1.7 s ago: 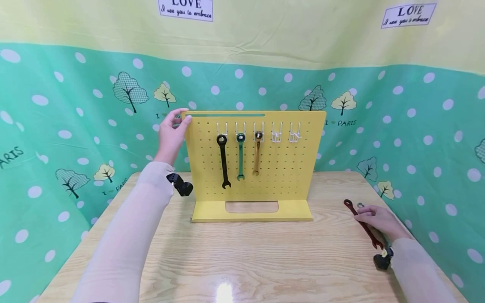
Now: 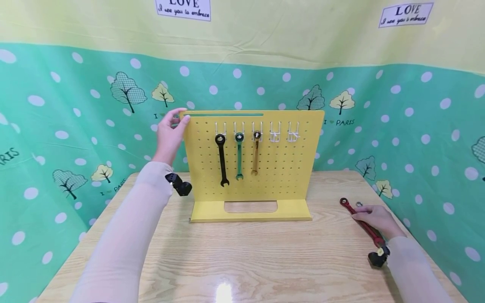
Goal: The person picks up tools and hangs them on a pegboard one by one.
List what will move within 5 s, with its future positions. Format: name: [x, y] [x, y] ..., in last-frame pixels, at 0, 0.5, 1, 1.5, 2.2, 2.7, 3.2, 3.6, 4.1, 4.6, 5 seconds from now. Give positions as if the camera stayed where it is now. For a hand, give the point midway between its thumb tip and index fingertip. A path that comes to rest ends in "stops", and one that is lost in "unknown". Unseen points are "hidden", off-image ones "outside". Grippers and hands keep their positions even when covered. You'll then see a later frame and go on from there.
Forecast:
red combination wrench: [361, 222] [360, 221] [353, 213] [336, 199] [306, 179] [287, 167] [281, 165] [278, 162] [276, 160] [272, 157] [272, 157]
right hand: [353, 214] [353, 212] [346, 204] [330, 191] [300, 171] [282, 158] [276, 155] [275, 154] [272, 153] [274, 153] [277, 157]

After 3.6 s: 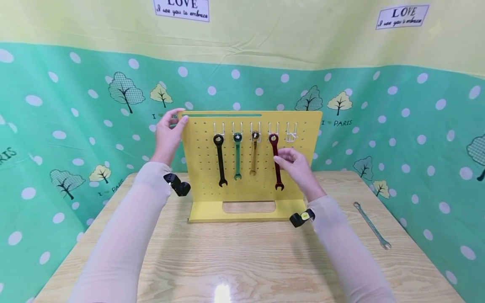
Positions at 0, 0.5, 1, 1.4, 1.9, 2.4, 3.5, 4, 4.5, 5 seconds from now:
right hand: [273, 154] [270, 154] [272, 153] [275, 157] [286, 169] [309, 180] [362, 207] [366, 216] stops

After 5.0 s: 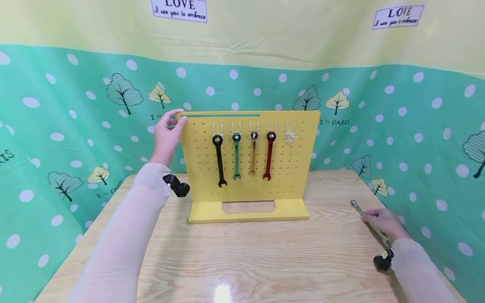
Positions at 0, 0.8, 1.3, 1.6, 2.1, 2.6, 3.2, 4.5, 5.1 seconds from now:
silver combination wrench: [371, 222] [368, 222] [356, 211] [348, 203] [331, 186] [314, 171] [302, 163] [291, 159] [288, 157]
right hand: [364, 217] [364, 214] [351, 206] [342, 197] [326, 179] [310, 163] [298, 155] [290, 153] [291, 155]

